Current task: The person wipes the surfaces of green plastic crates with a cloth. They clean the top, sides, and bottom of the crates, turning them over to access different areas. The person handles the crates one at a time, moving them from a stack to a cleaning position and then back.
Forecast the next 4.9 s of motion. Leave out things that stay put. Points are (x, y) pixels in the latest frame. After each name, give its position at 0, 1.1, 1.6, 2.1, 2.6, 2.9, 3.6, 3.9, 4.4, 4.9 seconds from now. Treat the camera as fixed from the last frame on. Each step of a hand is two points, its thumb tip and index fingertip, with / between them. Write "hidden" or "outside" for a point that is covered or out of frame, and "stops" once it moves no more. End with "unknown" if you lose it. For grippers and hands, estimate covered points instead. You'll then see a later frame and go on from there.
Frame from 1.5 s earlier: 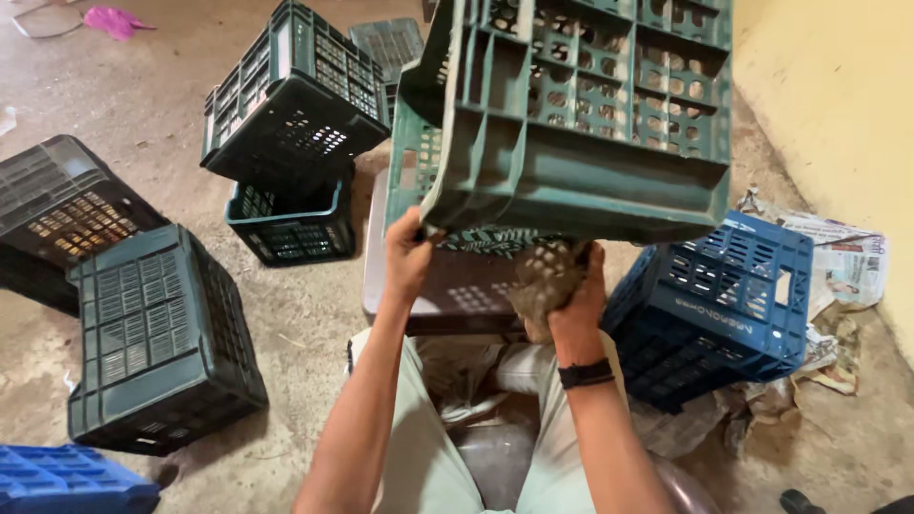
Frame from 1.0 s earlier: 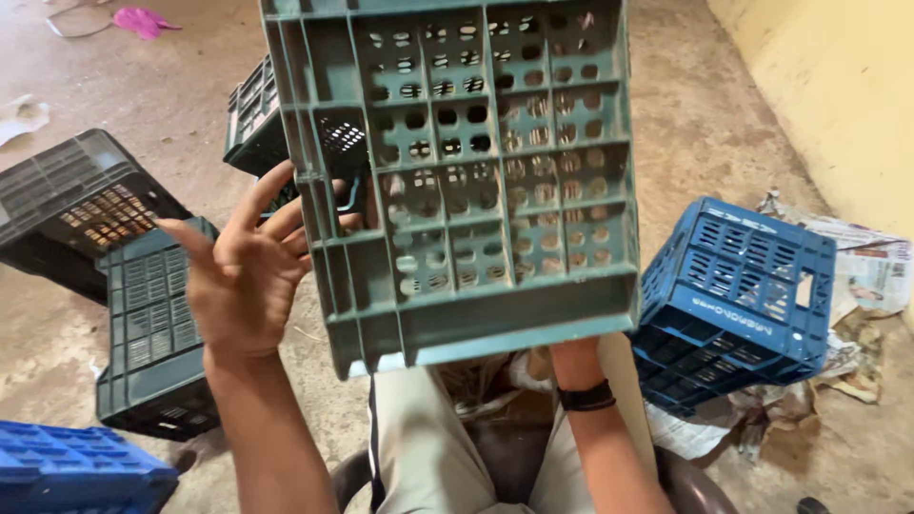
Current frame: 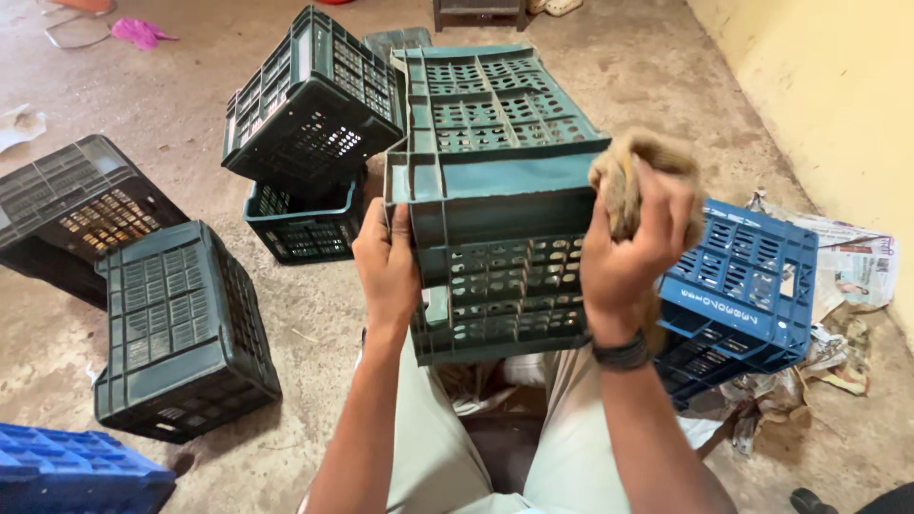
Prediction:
green plastic crate with round holes: (493, 207) (509, 182) (511, 176) (512, 177) (515, 168) stops
tan cloth: (646, 183) (592, 206) (600, 209) (492, 272) (519, 245) (525, 292) (533, 275) (572, 268) (590, 230) (551, 299)
left hand: (402, 203)/(409, 219) (434, 182)/(454, 189) (398, 126)/(430, 137) (397, 111)/(428, 128) (403, 125)/(420, 156) (411, 122)/(431, 143) (402, 127)/(424, 150) (403, 129)/(425, 149) (401, 123)/(422, 149) (402, 105)/(420, 132)
right hand: (607, 184)/(634, 162) (547, 237)/(550, 187) (598, 242)/(601, 201) (468, 294)/(477, 257) (476, 285)/(482, 241) (496, 322)/(495, 285) (497, 305)/(500, 273) (537, 294)/(548, 261) (554, 245)/(577, 204) (502, 314)/(519, 287)

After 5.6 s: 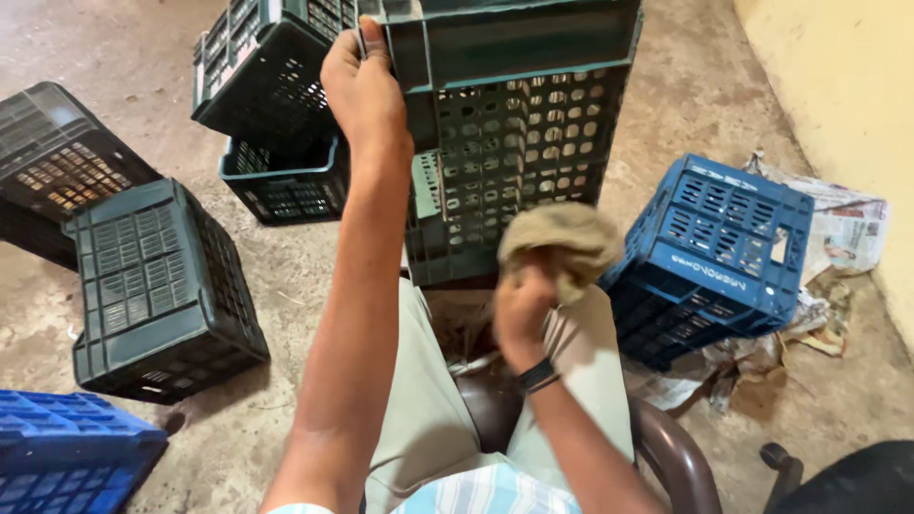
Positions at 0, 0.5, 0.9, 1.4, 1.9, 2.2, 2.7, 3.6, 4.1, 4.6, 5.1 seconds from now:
green plastic crate with round holes: (503, 114) (500, 94) (494, 102) (494, 99) (486, 106) (494, 103) (489, 91) (498, 107) (530, 113) (504, 123) (471, 119)
tan cloth: (563, 243) (508, 225) (571, 158) (577, 139) (558, 234) (554, 213) (574, 215) (466, 195) (462, 151) (442, 272) (544, 81)
left hand: (367, 13)/(389, 51) (361, 7)/(387, 41) (356, 7)/(381, 43) (358, 12)/(386, 38) (341, 6)/(366, 41) (346, 5)/(372, 41) outside/(371, 29) (364, 31)/(400, 46) (375, 30)/(430, 72) (384, 46)/(414, 71) (365, 57)/(395, 74)
right hand: (514, 261)/(523, 253) (467, 271)/(469, 244) (528, 169)/(555, 136) (512, 156)/(531, 129) (519, 255)/(528, 230) (503, 223)/(518, 207) (533, 235)/(547, 217) (428, 229)/(434, 206) (408, 183)/(415, 143) (424, 300)/(425, 288) (497, 112)/(511, 76)

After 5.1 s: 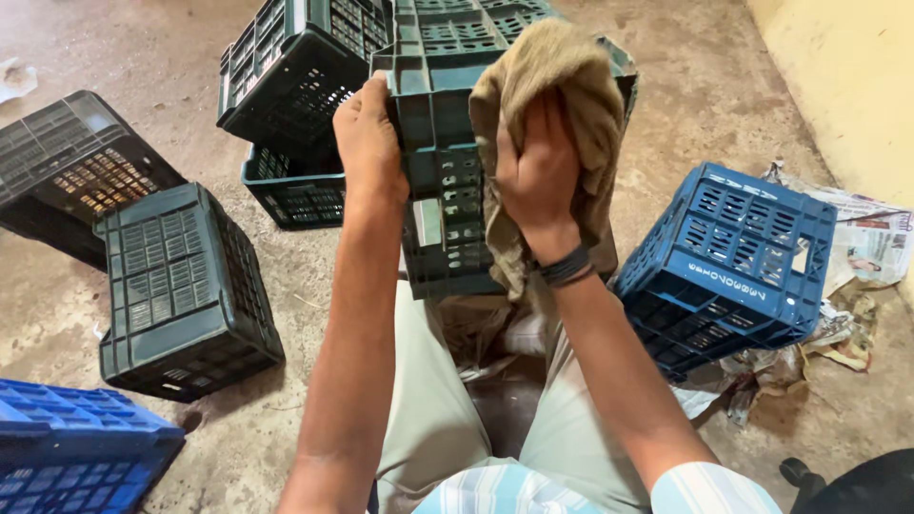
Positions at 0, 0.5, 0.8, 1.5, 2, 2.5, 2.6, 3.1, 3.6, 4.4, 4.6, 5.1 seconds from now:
green plastic crate with round holes: (478, 136) (494, 129) (517, 124) (513, 141) (508, 138) (508, 144) (503, 124) (495, 142) (509, 122) (504, 118) (498, 123) (482, 118)
tan cloth: (550, 100) (588, 133) (497, 189) (510, 287) (581, 209) (595, 222) (568, 188) (559, 222) (542, 179) (473, 157) (474, 146) (463, 128)
left hand: (377, 75)/(405, 92) (381, 80)/(410, 92) (389, 76)/(409, 104) (389, 72)/(419, 91) (391, 90)/(408, 126) (421, 147)/(425, 187) (416, 147)/(424, 183) (398, 145)/(410, 187) (397, 150)/(418, 176) (387, 168)/(404, 196) (387, 168)/(407, 191) (389, 173)/(405, 200)
right hand: (504, 129)/(518, 95) (531, 158)/(546, 152) (455, 221)/(460, 196) (503, 297)/(500, 272) (564, 235)/(564, 214) (554, 248)/(557, 219) (513, 214)/(521, 185) (570, 182)/(595, 190) (469, 194)/(478, 173) (398, 103)/(418, 106) (413, 151)/(426, 143) (399, 62)/(423, 43)

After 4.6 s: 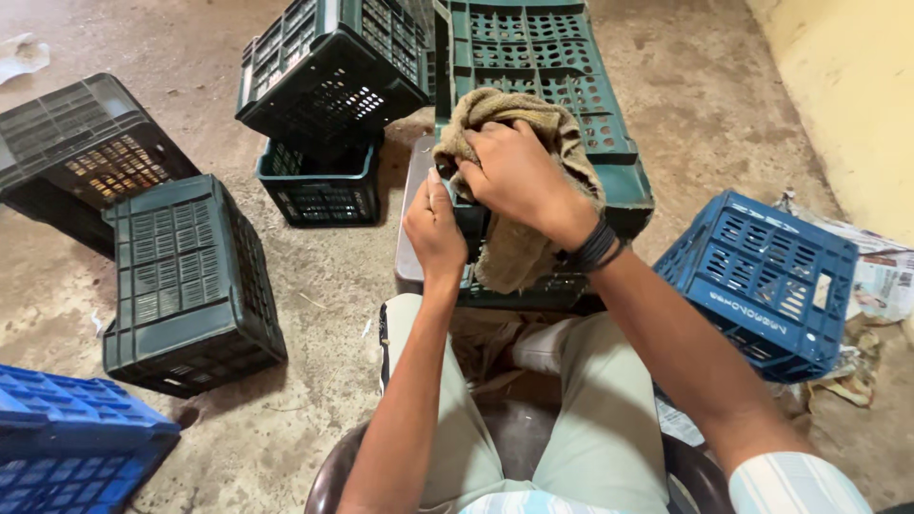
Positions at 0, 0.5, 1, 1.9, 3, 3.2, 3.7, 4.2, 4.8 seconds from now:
green plastic crate with round holes: (550, 136) (537, 133) (533, 142) (546, 159) (549, 172) (548, 173) (554, 165) (552, 170) (576, 186)
tan cloth: (521, 157) (500, 135) (502, 129) (504, 65) (524, 68) (544, 75) (583, 75) (554, 44) (537, 129)
left hand: (433, 173)/(448, 197) (434, 178)/(445, 206) (432, 184)/(445, 215) (438, 188)/(450, 217) (426, 182)/(436, 215) (427, 179)/(439, 212) (430, 181)/(441, 208) (425, 179)/(437, 214) (430, 182)/(440, 216)
right hand: (460, 158)/(471, 150) (444, 64)/(467, 46) (455, 83)/(474, 84) (459, 13)/outside (495, 89)/(482, 69) (519, 138)/(511, 118) (555, 135)/(563, 93) (565, 61)/(576, 42) (561, 145)/(562, 116)

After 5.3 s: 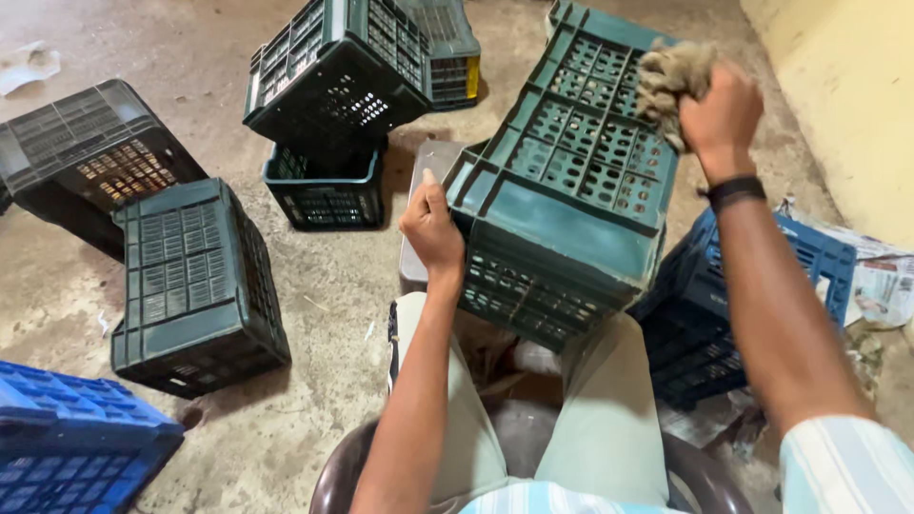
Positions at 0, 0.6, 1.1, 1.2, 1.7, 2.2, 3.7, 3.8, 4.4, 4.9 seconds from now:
green plastic crate with round holes: (560, 178) (613, 186) (717, 190) (717, 189) (789, 94) stops
tan cloth: (671, 83) (652, 347) (727, 317) (734, 336) (772, 390) (881, 462) hidden hidden (686, 113) (662, 172)
dark green slotted plastic crate: (199, 287) (199, 287) (199, 287) (199, 287) (199, 287) (253, 236) (330, 111) (337, 117) (510, 179) (515, 195)
left hand: (428, 181)/(437, 212) (483, 178)/(474, 217) (613, 126)/(597, 131) (560, 174)/(554, 173) (253, 295)/(238, 319) (262, 280)/(278, 288) (163, 201)/(150, 218) (176, 186)/(162, 205) (337, 115)/(338, 144) (358, 139)/(354, 157)
right hand: (690, 105)/(692, 95) (659, 333)/(671, 313) (762, 311)/(766, 310) (768, 329)/(768, 327) (807, 382)/(830, 385) outside (513, 136)/(497, 130) (520, 137)/(502, 126) (669, 117)/(669, 114) (628, 205)/(648, 188)

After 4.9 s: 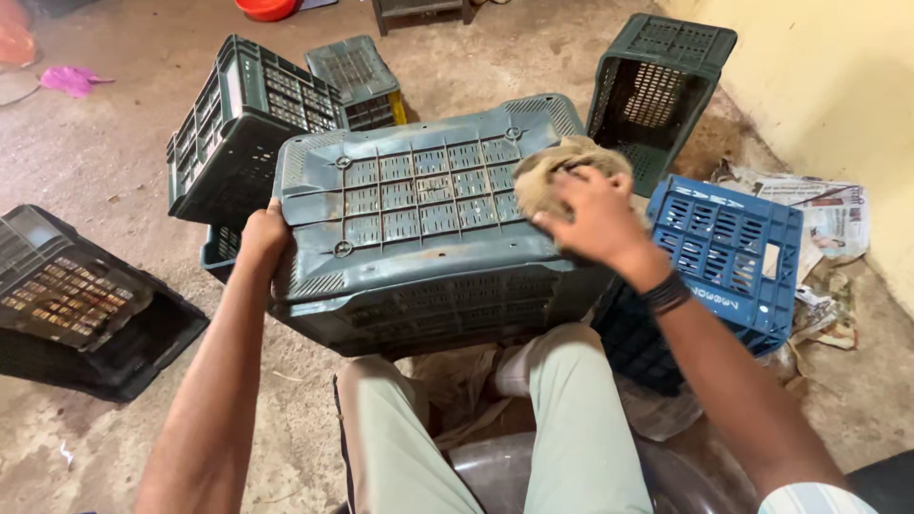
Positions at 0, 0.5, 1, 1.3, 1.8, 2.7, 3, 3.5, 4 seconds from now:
tan cloth: (568, 174) (571, 174) (534, 121) (547, 141) (550, 168) (541, 198) (532, 189) (498, 138) (509, 197)
dark green slotted plastic crate: (436, 226) (444, 224) (449, 220) (449, 223) (450, 221) (444, 231) (443, 225) (456, 218) (454, 226)
left hand: (277, 200)/(280, 217) (465, 206)/(452, 172) (460, 202)/(452, 173) (450, 195)/(451, 172) (450, 194)/(450, 169) (446, 199)/(421, 164) (444, 196)/(420, 162) (428, 153)/(407, 142) (437, 159)/(417, 148)
right hand: (544, 213)/(561, 192) (545, 207)/(556, 178) (521, 127)/(536, 106) (535, 168)/(546, 152) (524, 190)/(513, 161) (522, 252)/(486, 233) (492, 231)/(472, 200) (427, 162)/(414, 139) (484, 264)/(457, 248)

